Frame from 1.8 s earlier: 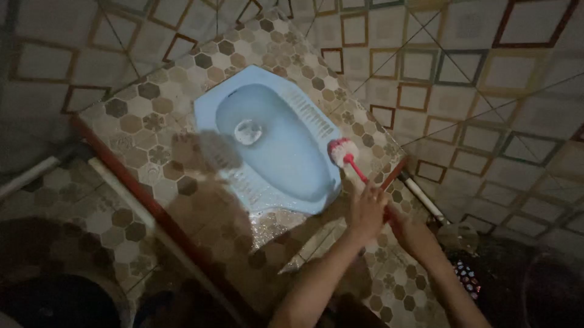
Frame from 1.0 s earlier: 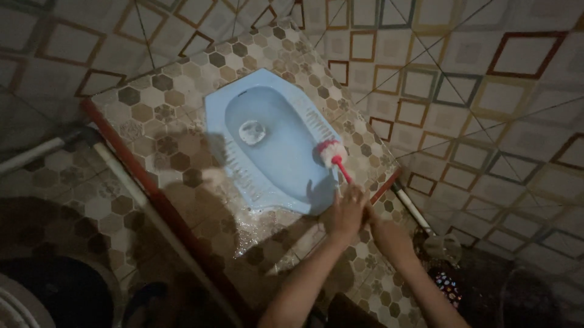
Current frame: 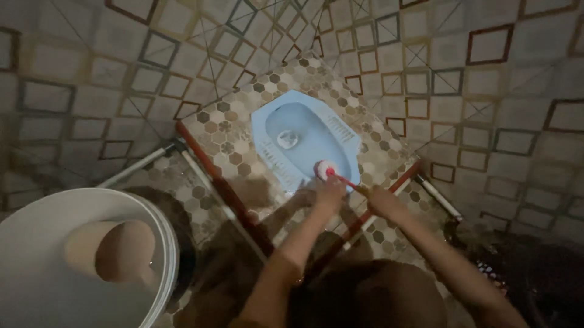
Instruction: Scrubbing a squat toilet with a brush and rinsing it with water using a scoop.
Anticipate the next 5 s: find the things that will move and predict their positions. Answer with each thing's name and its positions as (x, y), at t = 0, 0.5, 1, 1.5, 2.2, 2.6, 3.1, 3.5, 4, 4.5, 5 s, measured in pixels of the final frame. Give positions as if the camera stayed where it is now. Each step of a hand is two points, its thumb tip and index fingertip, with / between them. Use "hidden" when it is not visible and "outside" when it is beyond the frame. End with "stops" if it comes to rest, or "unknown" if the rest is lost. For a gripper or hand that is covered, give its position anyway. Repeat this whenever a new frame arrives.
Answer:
red toilet brush with white bristles: (339, 178) (338, 172) (334, 168) (328, 161) (303, 145) (336, 126) (333, 134) (310, 151) (320, 151) (302, 145) (301, 149)
left hand: (341, 195)/(341, 183) (277, 177)/(265, 169) (271, 179)/(262, 163) (296, 184)/(289, 175) (294, 171)/(288, 169) (289, 166)/(283, 160) (275, 157)/(267, 149) (252, 155)/(241, 147) (245, 158)/(237, 153) (246, 157)/(239, 149) (240, 159)/(229, 155)
right hand: (371, 200)/(358, 185) (351, 179)/(352, 177) (356, 175)/(355, 172) (335, 178)/(338, 185) (311, 156)/(313, 160) (362, 139)/(356, 132) (354, 143)/(348, 140) (323, 158)/(326, 161) (347, 163)/(341, 155) (321, 160)/(317, 154) (312, 155)/(313, 154)

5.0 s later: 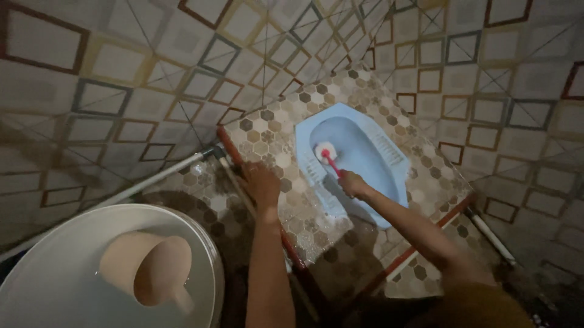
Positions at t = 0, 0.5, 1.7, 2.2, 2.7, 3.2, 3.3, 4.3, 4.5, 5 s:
red toilet brush with white bristles: (331, 163) (331, 153) (323, 158) (332, 162) (352, 148) (340, 160) (339, 154) (340, 166) stops
left hand: (268, 168)/(257, 162) (272, 168)/(261, 156) (306, 168)/(298, 155) (298, 172)/(288, 160) (294, 176)/(286, 166) (287, 174)/(278, 164) (285, 173)/(276, 163) (279, 178)/(273, 162) (274, 179)/(272, 164) (277, 169)/(261, 157)
right hand: (343, 171)/(343, 169) (337, 162)/(336, 165) (322, 171)/(319, 170) (338, 170)/(336, 173) (373, 157)/(369, 155) (366, 170)/(359, 168) (353, 171)/(352, 168) (352, 178)/(356, 179) (367, 174)/(363, 171) (358, 176)/(359, 176)

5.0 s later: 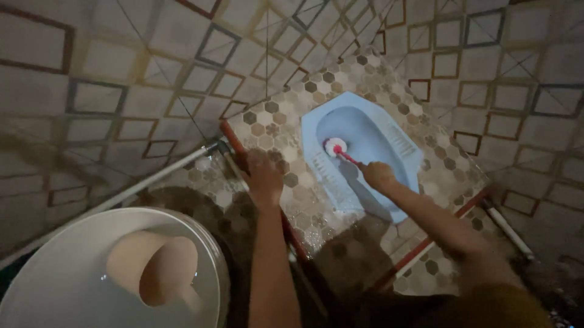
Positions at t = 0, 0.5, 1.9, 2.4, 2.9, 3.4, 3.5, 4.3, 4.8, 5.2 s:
red toilet brush with white bristles: (347, 157) (342, 159) (339, 158) (339, 156) (343, 147) (351, 140) (346, 144) (347, 153) (361, 155) (340, 155)
left hand: (277, 164)/(262, 152) (274, 176)/(261, 161) (275, 171)/(267, 163) (275, 172)/(267, 163) (272, 175)/(260, 168) (273, 175)/(263, 162) (272, 174)/(264, 163) (272, 177)/(262, 165) (287, 165)/(282, 151) (283, 165)/(276, 154)
right hand: (363, 169)/(364, 169) (357, 168)/(356, 167) (361, 171)/(349, 164) (350, 172)/(346, 165) (354, 167)/(350, 161) (363, 157)/(361, 152) (356, 161)/(354, 157) (359, 160)/(361, 162) (368, 170)/(372, 170) (349, 163)/(350, 163)

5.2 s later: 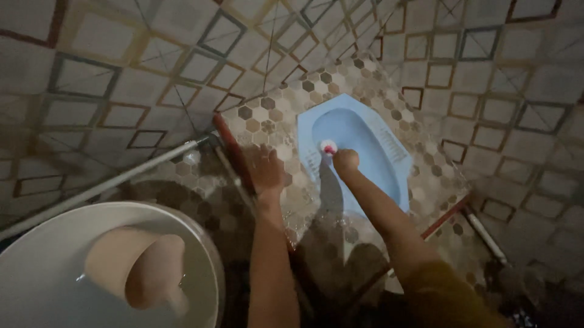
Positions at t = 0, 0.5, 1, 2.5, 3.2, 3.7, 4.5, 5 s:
red toilet brush with white bristles: (331, 151) (347, 143) (334, 160) (365, 157) (340, 160) (335, 152) (347, 155) (339, 156)
left hand: (280, 158)/(273, 147) (272, 155)/(265, 143) (265, 162)/(257, 152) (266, 160)/(261, 148) (274, 158)/(265, 146) (266, 161)/(257, 144) (271, 161)/(262, 148) (268, 157)/(264, 147)
right hand: (341, 159)/(342, 159) (360, 154)/(362, 154) (347, 167)/(345, 163) (388, 163)/(383, 162) (367, 189)/(357, 171) (350, 162)/(349, 161) (373, 160)/(370, 158) (353, 172)/(353, 168)

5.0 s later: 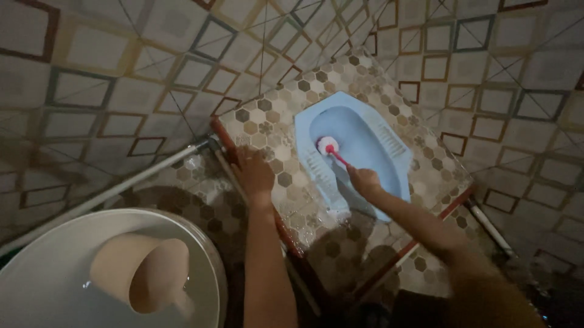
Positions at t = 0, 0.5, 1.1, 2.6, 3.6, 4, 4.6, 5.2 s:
red toilet brush with white bristles: (338, 157) (335, 148) (333, 161) (331, 154) (332, 150) (323, 146) (300, 157) (302, 159)
left hand: (265, 161)/(260, 151) (263, 164)/(255, 152) (266, 162)/(253, 155) (267, 163)/(261, 153) (324, 164)/(319, 141) (313, 153)/(314, 152) (283, 150)/(278, 152) (285, 173)/(284, 175)
right hand: (351, 173)/(351, 169) (353, 151)/(357, 152) (346, 176)/(352, 184) (337, 166)/(337, 168) (341, 150)/(348, 152) (331, 149)/(323, 143) (454, 235)/(445, 221) (374, 168)/(365, 159)

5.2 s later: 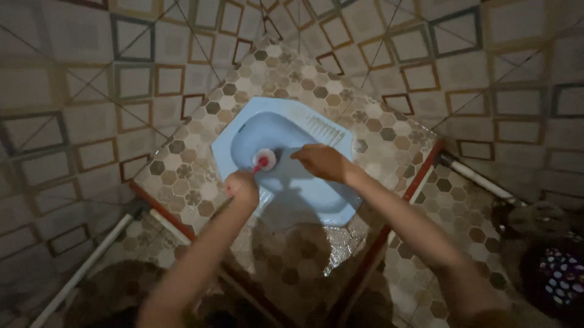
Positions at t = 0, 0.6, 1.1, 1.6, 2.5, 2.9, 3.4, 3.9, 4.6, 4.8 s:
red toilet brush with white bristles: (258, 167) (270, 166) (260, 161) (265, 164) (303, 146) (296, 153) (295, 149) (294, 141) (299, 148) (304, 152)
left hand: (246, 187)/(246, 189) (261, 186)/(259, 187) (254, 199)/(252, 191) (320, 201)/(317, 195) (239, 154)/(236, 148) (225, 138)/(222, 132) (218, 137)/(216, 127) (191, 127)/(189, 117) (181, 123)/(178, 115) (179, 123)/(176, 113)
right hand: (306, 161)/(294, 156) (342, 165)/(334, 156) (338, 165)/(330, 155) (312, 177)/(307, 172) (319, 152)/(324, 153) (316, 156)/(315, 153) (313, 153)/(317, 154) (315, 133)/(320, 131) (320, 150)/(321, 149) (324, 161)/(323, 151)

